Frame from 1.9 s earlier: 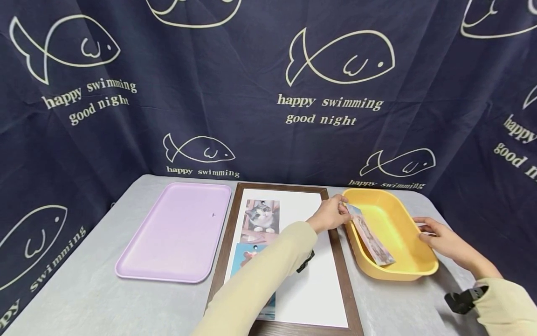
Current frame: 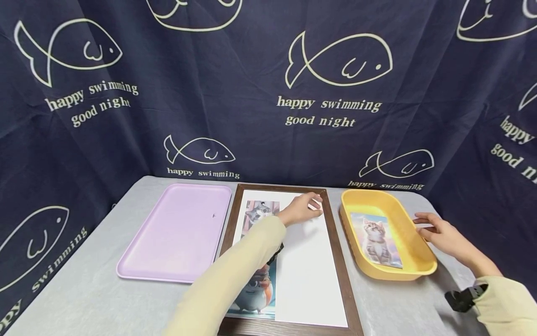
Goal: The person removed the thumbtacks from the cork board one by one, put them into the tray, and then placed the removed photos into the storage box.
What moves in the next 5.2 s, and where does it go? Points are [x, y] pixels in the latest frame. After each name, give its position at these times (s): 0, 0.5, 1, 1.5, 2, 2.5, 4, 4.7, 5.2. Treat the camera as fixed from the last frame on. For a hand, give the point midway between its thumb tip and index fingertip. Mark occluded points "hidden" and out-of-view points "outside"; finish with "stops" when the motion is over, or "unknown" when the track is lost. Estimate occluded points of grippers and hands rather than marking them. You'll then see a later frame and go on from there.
left hand: [327, 208] [312, 208] [297, 206] [283, 205] [275, 204] [271, 205] stops
right hand: [421, 224] [419, 216] [404, 212] [378, 213] [355, 216] [332, 221] [289, 229] [280, 233] [276, 236]

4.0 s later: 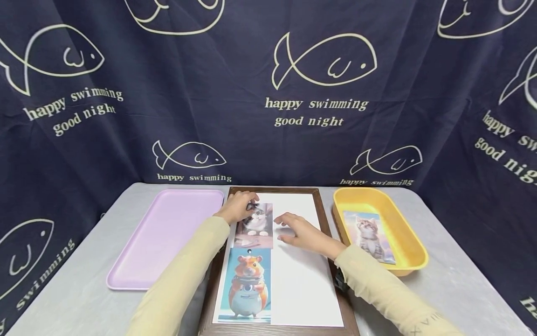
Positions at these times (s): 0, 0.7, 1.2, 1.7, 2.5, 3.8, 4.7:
right hand: [281, 231] [272, 234] [269, 238] stops

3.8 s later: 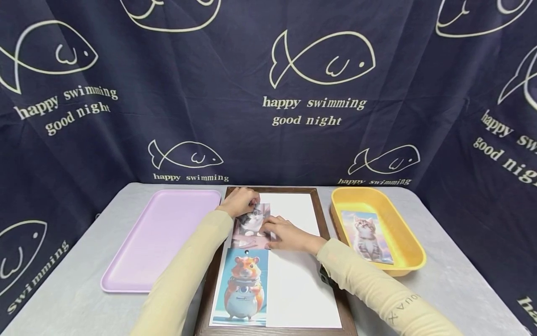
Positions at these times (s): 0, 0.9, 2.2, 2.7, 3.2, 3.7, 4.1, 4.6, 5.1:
small dark thumbtack: [253, 205] [253, 205] [253, 204] [253, 204] [253, 204] [253, 201] [252, 201] [246, 200] [233, 200]
left hand: [259, 207] [260, 207] [261, 206] [260, 206] [260, 207] [260, 206] [259, 205] [252, 203] [239, 201]

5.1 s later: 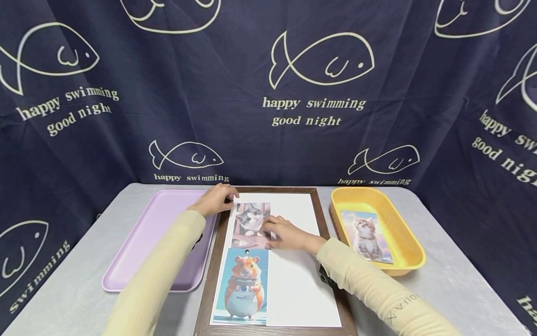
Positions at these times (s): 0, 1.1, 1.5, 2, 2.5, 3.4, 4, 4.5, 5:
small dark thumbtack: [233, 200] [211, 206] [209, 209] [208, 209] hidden hidden hidden hidden hidden
left hand: [239, 201] [215, 209] [214, 211] [212, 211] [216, 207] [233, 203] [244, 205] [250, 207] [251, 208]

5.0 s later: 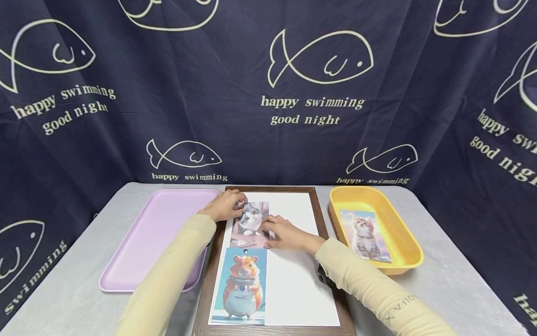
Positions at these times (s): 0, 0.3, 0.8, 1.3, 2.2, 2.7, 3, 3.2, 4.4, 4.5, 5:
right hand: [266, 240] [266, 240] [267, 238] [271, 233] [296, 222] [313, 218] [323, 216] [334, 215] [389, 210] [393, 210] [402, 216]

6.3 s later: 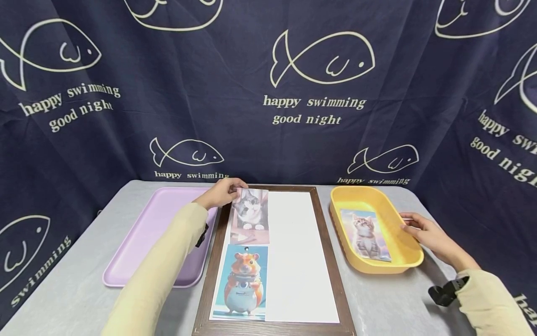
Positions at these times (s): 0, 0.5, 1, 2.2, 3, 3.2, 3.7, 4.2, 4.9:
gray and white cat photo: [249, 216] [253, 209] [263, 205] [306, 207] [325, 208] [326, 207] [336, 209] [347, 209] [355, 213]
left hand: [247, 192] [250, 183] [260, 177] [301, 179] [321, 178] [321, 177] [329, 180] [337, 180] [345, 186]

